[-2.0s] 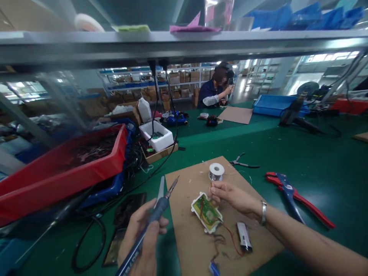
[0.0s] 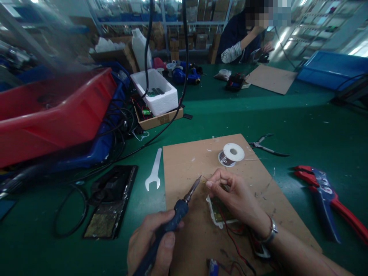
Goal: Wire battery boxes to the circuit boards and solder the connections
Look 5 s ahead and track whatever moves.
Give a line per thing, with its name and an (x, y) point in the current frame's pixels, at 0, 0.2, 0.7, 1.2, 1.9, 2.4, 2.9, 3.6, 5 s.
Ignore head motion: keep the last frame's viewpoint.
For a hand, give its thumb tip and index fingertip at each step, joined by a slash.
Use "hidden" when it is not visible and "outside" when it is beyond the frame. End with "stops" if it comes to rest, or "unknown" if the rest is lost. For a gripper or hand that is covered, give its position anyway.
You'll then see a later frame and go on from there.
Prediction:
blue soldering iron: (174, 217) (174, 218) (175, 219) (175, 219) (175, 219) (171, 219) (172, 220) (174, 220) outside
left hand: (169, 230)/(172, 216) (169, 232)/(172, 217) (170, 232)/(174, 217) (169, 233)/(172, 217) (169, 230)/(174, 217) (165, 229)/(170, 217) (167, 233)/(170, 217) (168, 229)/(174, 217) outside
right hand: (206, 182)/(210, 189) (207, 182)/(210, 189) (206, 182)/(210, 189) (206, 182)/(209, 190) (206, 182)/(209, 189) (207, 179)/(209, 183) stops

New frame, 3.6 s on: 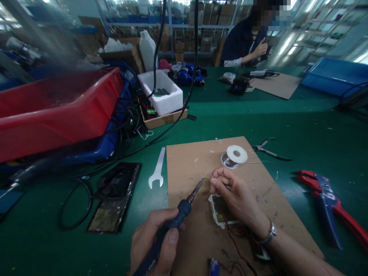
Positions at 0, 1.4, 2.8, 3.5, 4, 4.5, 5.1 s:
blue soldering iron: (178, 217) outside outside (68, 268) (137, 236) (178, 217) (178, 217)
left hand: (173, 226)/(178, 214) outside outside outside/(71, 260) unknown

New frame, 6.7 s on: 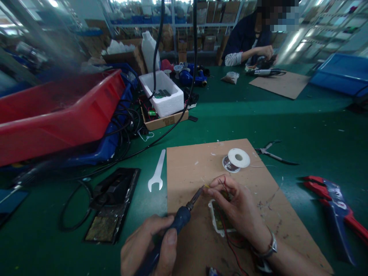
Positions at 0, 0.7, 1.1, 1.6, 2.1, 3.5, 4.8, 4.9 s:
blue soldering iron: (176, 224) (176, 226) (170, 223) (168, 227) (174, 222) (186, 222) (180, 217) (181, 218)
left hand: (170, 226)/(174, 223) (169, 228)/(173, 224) (166, 222)/(168, 219) (165, 226)/(168, 222) (172, 218)/(175, 216) (189, 225)/(193, 220) (182, 218)/(183, 214) (183, 218)/(183, 214)
right hand: (208, 189)/(210, 189) (208, 188)/(210, 190) (208, 191)/(207, 183) (212, 185)/(214, 188) (211, 181)/(212, 184) (214, 183)/(213, 186) (209, 182)/(213, 186) (209, 182)/(213, 186)

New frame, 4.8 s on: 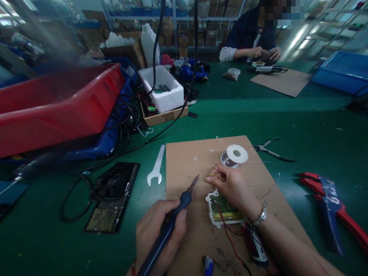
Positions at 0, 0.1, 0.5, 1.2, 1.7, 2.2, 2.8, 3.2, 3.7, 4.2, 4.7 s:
blue soldering iron: (178, 209) (179, 210) (178, 209) (181, 210) (184, 212) (185, 213) (187, 214) (187, 215) (185, 213) (181, 211) (178, 210)
left hand: (180, 210)/(181, 206) (181, 210)/(181, 206) (179, 210)/(180, 206) (182, 210)/(183, 206) (186, 213)/(188, 210) (188, 218)/(192, 213) (190, 218)/(194, 214) (189, 218)/(193, 214) (188, 216)/(190, 212) (184, 215)/(185, 210) (180, 214)/(182, 208)
right hand: (207, 177)/(211, 181) (207, 177)/(211, 181) (209, 175)/(207, 179) (208, 177)/(211, 181) (207, 177)/(210, 181) (208, 178)/(211, 182) (208, 178)/(210, 182) (208, 178)/(210, 182) (207, 178)/(210, 182) (211, 170)/(211, 180) (209, 173)/(203, 179)

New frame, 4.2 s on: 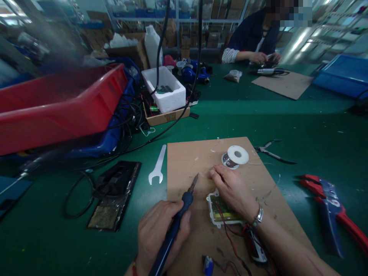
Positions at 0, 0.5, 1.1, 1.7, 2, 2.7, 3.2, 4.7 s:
blue soldering iron: (182, 210) (180, 208) (178, 208) (177, 208) (178, 208) (185, 210) (186, 212) (119, 275)
left hand: (185, 213)/(187, 209) (181, 212)/(184, 207) (180, 212)/(182, 207) (179, 212)/(180, 206) (179, 212)/(181, 206) (187, 213)/(189, 209) (189, 215)/(193, 212) (111, 275)/(116, 264)
right hand: (212, 171)/(212, 180) (210, 173)/(204, 179) (208, 175)/(202, 171) (210, 173)/(202, 169) (207, 177)/(207, 179) (208, 178)/(209, 181) (209, 178)/(209, 181) (210, 174)/(216, 163)

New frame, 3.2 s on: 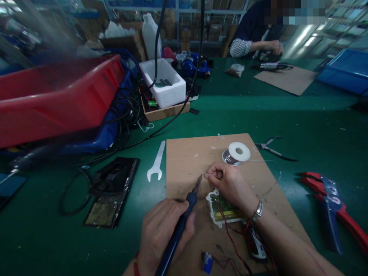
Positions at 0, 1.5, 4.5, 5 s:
blue soldering iron: (186, 210) outside hidden hidden
left hand: (189, 213)/(192, 210) outside/(111, 266) unknown
right hand: (209, 175)/(208, 178) (210, 171)/(216, 160) outside/(358, 265) unknown

